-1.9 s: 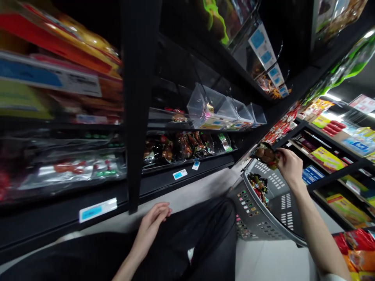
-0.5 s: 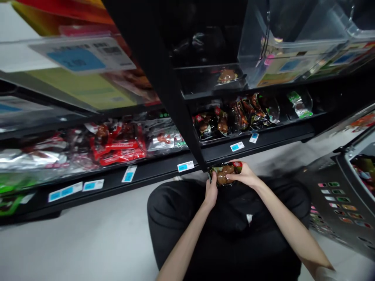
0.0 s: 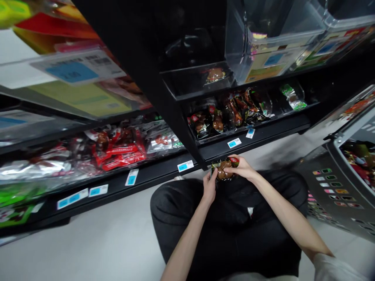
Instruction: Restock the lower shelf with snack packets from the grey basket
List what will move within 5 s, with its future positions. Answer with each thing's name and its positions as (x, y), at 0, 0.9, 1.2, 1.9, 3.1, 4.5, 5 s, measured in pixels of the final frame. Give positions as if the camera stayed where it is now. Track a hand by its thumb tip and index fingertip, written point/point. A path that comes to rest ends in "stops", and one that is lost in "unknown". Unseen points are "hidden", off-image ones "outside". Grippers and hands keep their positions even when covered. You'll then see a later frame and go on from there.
dark snack packet with brown meat and red logo: (224, 169) (231, 185) (232, 186) (231, 184) (230, 183) (223, 178) (224, 178)
left hand: (217, 168)/(220, 169) (234, 186)/(230, 177) (234, 189)/(231, 177) (236, 188)/(231, 174) (223, 173)/(226, 175) (214, 168)/(217, 169) (214, 168)/(217, 168)
right hand: (225, 170)/(226, 160) (222, 170)/(233, 178) (222, 171)/(230, 178) (223, 168)/(226, 175) (224, 163)/(233, 172) (226, 160)/(228, 168) (226, 160)/(230, 168)

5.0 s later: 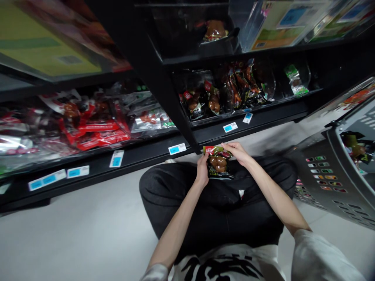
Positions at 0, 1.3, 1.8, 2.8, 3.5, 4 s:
dark snack packet with brown meat and red logo: (219, 162) (227, 154) (227, 155) (224, 155) (218, 157) (212, 153)
left hand: (209, 152)/(212, 152) (231, 175)/(220, 149) (231, 175)/(219, 149) (224, 165)/(219, 150) (219, 157)/(220, 154) unknown
right hand: (222, 144)/(225, 152) (231, 135)/(234, 142) (231, 135)/(233, 141) (232, 134)/(228, 140) (225, 152)/(220, 146) (217, 151)/(220, 154)

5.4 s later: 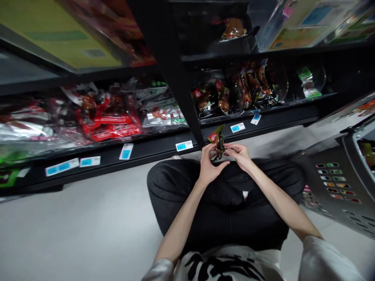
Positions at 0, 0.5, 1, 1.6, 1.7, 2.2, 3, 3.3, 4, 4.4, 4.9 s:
dark snack packet with brown meat and red logo: (218, 144) (216, 145) (220, 145) (221, 145) (220, 146) (223, 145) (224, 144) (225, 143) (220, 156) stops
left hand: (229, 161)/(217, 145) (216, 155)/(209, 145) (221, 159)/(214, 150) (221, 159)/(214, 150) (221, 159)/(214, 150) (224, 161)/(216, 148) (219, 157)/(215, 147) (220, 158)/(215, 147) (208, 150)/(212, 163) (208, 149)/(215, 157) (208, 148)/(206, 163)
right hand: (226, 151)/(226, 149) (229, 148)/(233, 140) (229, 151)/(230, 134) (229, 151)/(232, 132) (229, 150)/(231, 132) (233, 144)/(235, 130) (233, 144)/(236, 130) (233, 145)/(237, 130) (225, 150)/(225, 140) (225, 153)/(226, 140) (228, 149)/(227, 140)

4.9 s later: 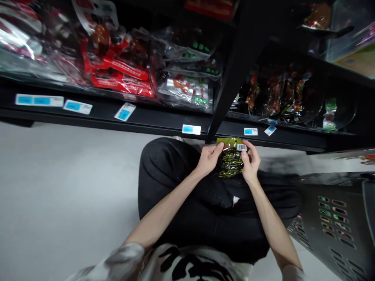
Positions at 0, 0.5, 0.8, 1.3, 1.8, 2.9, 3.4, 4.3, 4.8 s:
dark snack packet with brown meat and red logo: (231, 157) (228, 157) (227, 158) (227, 158) (228, 157) (225, 147) (240, 147) (247, 97) (252, 98)
left hand: (223, 143)/(213, 158) (222, 142)/(217, 157) (222, 143)/(215, 158) (221, 143)/(215, 157) (223, 144)/(217, 158) (231, 158)/(232, 147) (236, 162)/(239, 148) (231, 164)/(233, 155) (235, 166)/(230, 161)
right hand: (242, 151)/(242, 142) (243, 147)/(240, 141) (241, 146)/(238, 142) (241, 146)/(238, 143) (243, 147)/(241, 144) (240, 149)/(238, 147) (239, 156)/(239, 150) (268, 112)/(267, 104) outside

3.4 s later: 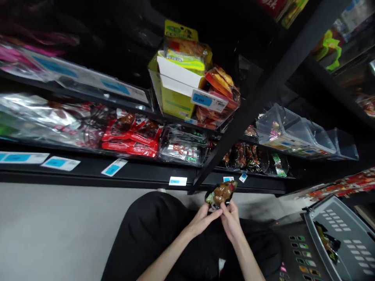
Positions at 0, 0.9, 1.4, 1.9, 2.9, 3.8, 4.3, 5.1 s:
dark snack packet with brown meat and red logo: (221, 194) (223, 154) (227, 155) stops
green and white snack packet: hidden hidden hidden hidden (351, 222) (223, 201) (222, 196) (233, 198)
left hand: (219, 209)/(220, 196) (215, 212)/(215, 203) (218, 214)/(213, 210) (217, 218)/(212, 214) (221, 218)/(222, 218) (221, 207)/(221, 204) (219, 207)/(216, 201) (221, 211)/(214, 206)
right hand: (221, 202)/(221, 197) (236, 168)/(235, 162) outside (313, 245)/(312, 235) outside (233, 183)/(230, 182) (223, 195)/(220, 199) (235, 192)/(230, 191)

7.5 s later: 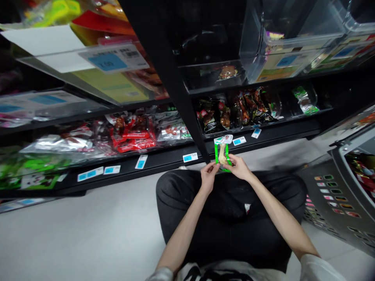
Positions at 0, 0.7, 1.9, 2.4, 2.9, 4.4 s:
green and white snack packet: (223, 154) (223, 156) (223, 154) (224, 154) (214, 164) (222, 169)
left hand: (220, 165)/(218, 162) (220, 165)/(218, 162) (220, 165)/(219, 161) (219, 164)/(219, 160) (216, 162)/(221, 162) (228, 171)/(228, 172)
right hand: (222, 166)/(222, 160) (222, 166)/(223, 162) (224, 161)/(223, 163) (226, 158)/(225, 164) (219, 171)/(215, 162) (223, 164)/(225, 158)

